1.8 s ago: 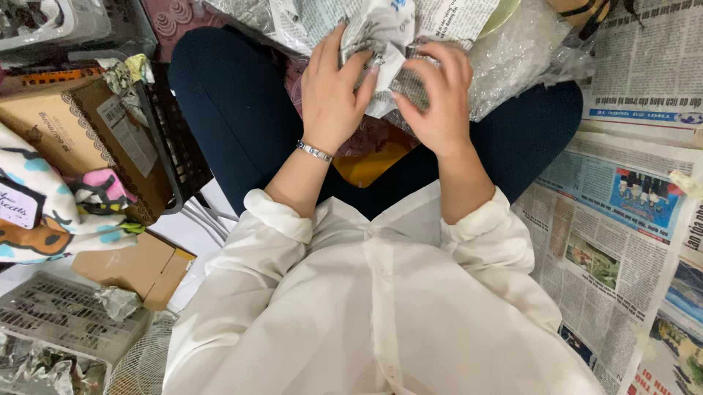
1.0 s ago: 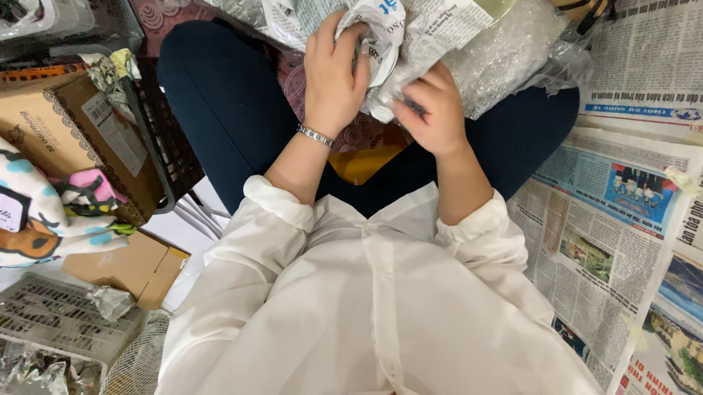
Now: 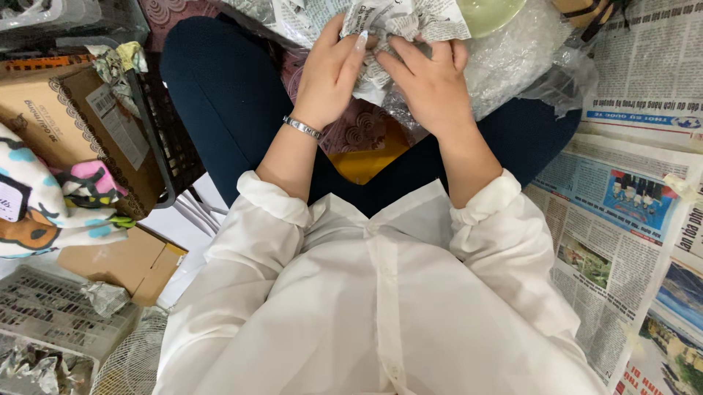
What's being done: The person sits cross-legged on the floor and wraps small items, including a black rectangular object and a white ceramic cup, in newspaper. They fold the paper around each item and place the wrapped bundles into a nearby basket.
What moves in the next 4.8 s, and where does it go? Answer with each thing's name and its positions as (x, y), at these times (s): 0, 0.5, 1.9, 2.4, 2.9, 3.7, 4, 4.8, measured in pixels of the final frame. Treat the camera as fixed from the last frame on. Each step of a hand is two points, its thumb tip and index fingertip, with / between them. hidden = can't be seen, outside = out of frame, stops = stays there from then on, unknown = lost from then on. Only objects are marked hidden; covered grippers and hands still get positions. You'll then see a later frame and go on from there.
small newspaper-wrapped bundle: (384, 38) (389, 38) (387, 26) (384, 18) (377, 46) (360, 78) (355, 100) (365, 93)
left hand: (360, 46)/(371, 41) (351, 64)/(354, 24) (367, 83)/(347, 85) (370, 63)/(343, 16) (349, 77)/(339, 34) (322, 71)/(367, 64) (338, 76)/(372, 76) (356, 67)/(371, 68)
right hand: (397, 75)/(382, 57) (392, 94)/(382, 59) (390, 64)/(381, 55) (384, 71)/(382, 62) (364, 113)/(365, 94) (379, 104)/(394, 58) (374, 127)/(388, 105) (352, 127)/(364, 119)

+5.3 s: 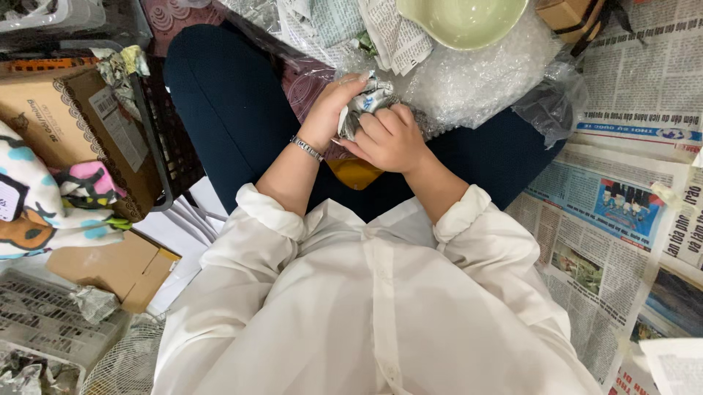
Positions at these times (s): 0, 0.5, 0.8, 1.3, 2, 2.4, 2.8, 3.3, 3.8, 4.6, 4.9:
small newspaper-wrapped bundle: (365, 104) (365, 114) (367, 110) (377, 103) (380, 112) (373, 106) (382, 116) (365, 123) (370, 109) stops
left hand: (359, 78)/(372, 86) (379, 98)/(377, 89) (379, 96)/(385, 80) (358, 68)/(383, 77) (379, 101)/(384, 85) (359, 89)/(369, 70) (379, 105)/(387, 86) (372, 87)/(381, 86) (396, 113)/(378, 83) (373, 103)/(378, 68) (381, 105)/(382, 69)
right hand: (342, 137)/(357, 129) (349, 149)/(353, 125) (345, 152)/(351, 118) (362, 124)/(379, 126) (374, 130)/(388, 112) (390, 105)/(385, 87) (390, 122)/(397, 103) (348, 150)/(358, 122) (358, 150)/(353, 117) (358, 139)/(362, 107) (357, 141)/(359, 111)

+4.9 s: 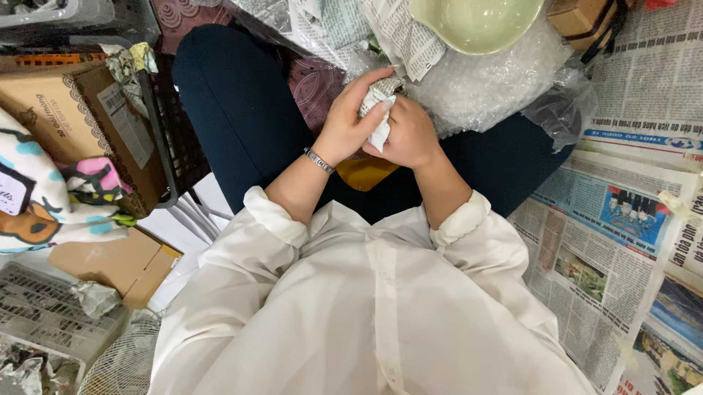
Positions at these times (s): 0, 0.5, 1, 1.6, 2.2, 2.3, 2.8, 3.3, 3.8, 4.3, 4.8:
small newspaper-wrapped bundle: (380, 110) (371, 90) (377, 110) (378, 127) (395, 117) (398, 118) (388, 122) (386, 129) (385, 128) (387, 121) (386, 114)
left hand: (387, 105)/(388, 69) (369, 91)/(368, 60) (379, 111)/(389, 82) (381, 97)/(394, 93) (393, 116)/(390, 72) (398, 115)/(401, 82) (380, 102)/(384, 89) (385, 108)/(391, 95) (385, 109)/(392, 94) (386, 105)/(389, 88) (372, 108)/(384, 71)
right hand: (362, 141)/(365, 111) (357, 129)/(377, 100) (359, 142)/(371, 136) (369, 130)/(388, 138) (415, 98)/(407, 105) (416, 99)/(405, 106) (407, 98)/(389, 94) (402, 101)/(382, 99) (403, 98)/(382, 103) (404, 96)/(394, 103) (376, 143)/(381, 139)

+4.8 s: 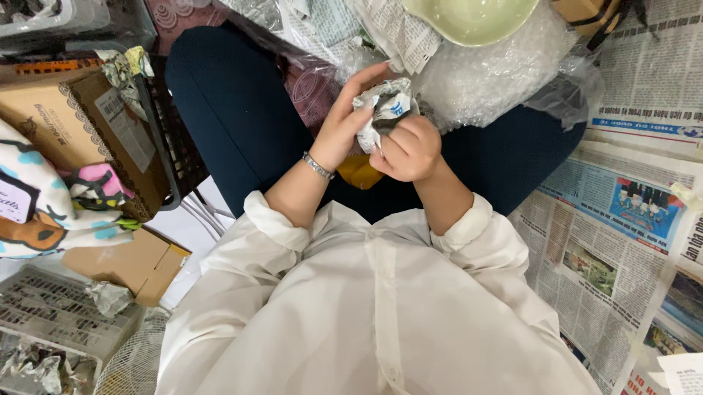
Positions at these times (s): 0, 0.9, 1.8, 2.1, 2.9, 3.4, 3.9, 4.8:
small newspaper-wrapped bundle: (384, 112) (372, 113) (369, 117) (378, 119) (374, 102) (368, 105) (358, 117) outside
left hand: (370, 106)/(382, 67) (372, 102)/(387, 84) (355, 82)/(364, 61) (366, 92)/(374, 67) (382, 125)/(381, 66) (384, 118)/(388, 74) (368, 116)/(370, 60) outside
right hand: (375, 142)/(380, 137) (365, 146)/(366, 117) (349, 147)/(365, 81) (368, 135)/(378, 86) (364, 138)/(400, 114) (360, 145)/(366, 117) (346, 153)/(351, 73) (289, 18)/outside

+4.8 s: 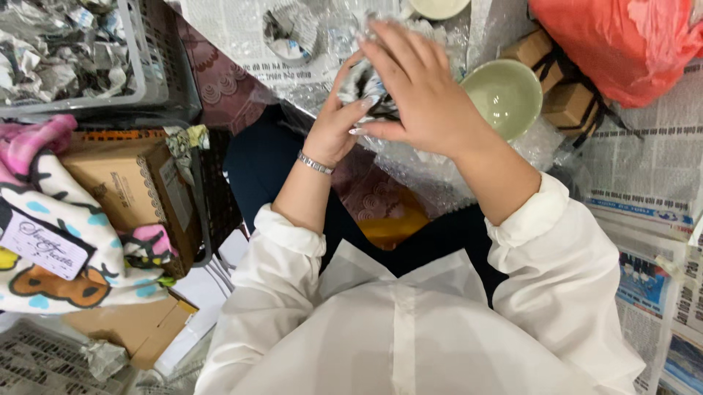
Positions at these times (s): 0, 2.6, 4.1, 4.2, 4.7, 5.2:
small newspaper-wrapped bundle: (368, 90) (386, 42) hidden hidden hidden hidden
newspaper sheet with blue headline: (431, 130) (431, 130) (414, 184) (409, 190) (423, 188) (397, 181)
left hand: (368, 102)/(366, 52) (345, 84)/(340, 61) (411, 206)/(400, 168) (410, 198)/(401, 173) (411, 203)/(397, 219) (399, 196)/(375, 174)

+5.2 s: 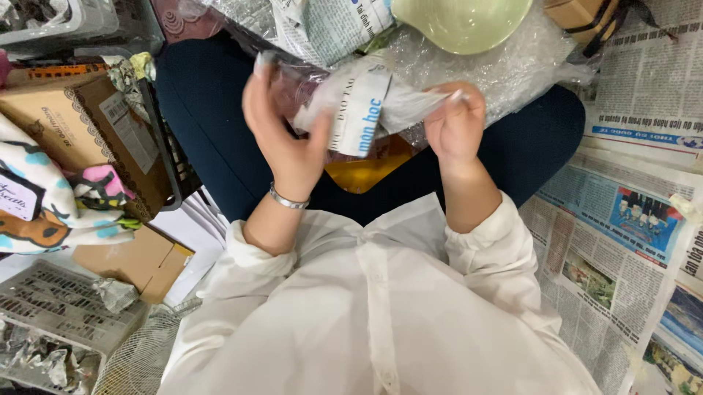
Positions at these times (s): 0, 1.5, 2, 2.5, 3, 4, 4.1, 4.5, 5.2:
newspaper sheet with blue headline: (362, 104) (377, 68) (368, 67) (371, 96) (336, 38) (357, 87) (353, 85) (347, 73) (380, 65)
pale green spouted ceramic bowl: (467, 15) (467, 15) (467, 15) (467, 15) (467, 15) (414, 37) (411, 40) (405, 44) (421, 51)
left hand: (330, 111)/(293, 80) (354, 153)/(333, 172) (310, 106)/(284, 51) (338, 101)/(315, 1) (272, 34)/(269, 26) (327, 25)/(324, 20) (326, 33)/(319, 36) (336, 21)/(323, 6) (381, 115)/(391, 65)
right hand: (457, 97)/(445, 91) (520, 65)/(511, 56) (487, 86)/(471, 74) (453, 91)/(474, 80) (517, 15)/(543, 7) (440, 60)/(440, 48) (436, 60)/(437, 48) (441, 49)/(438, 35) (452, 47)/(452, 27)

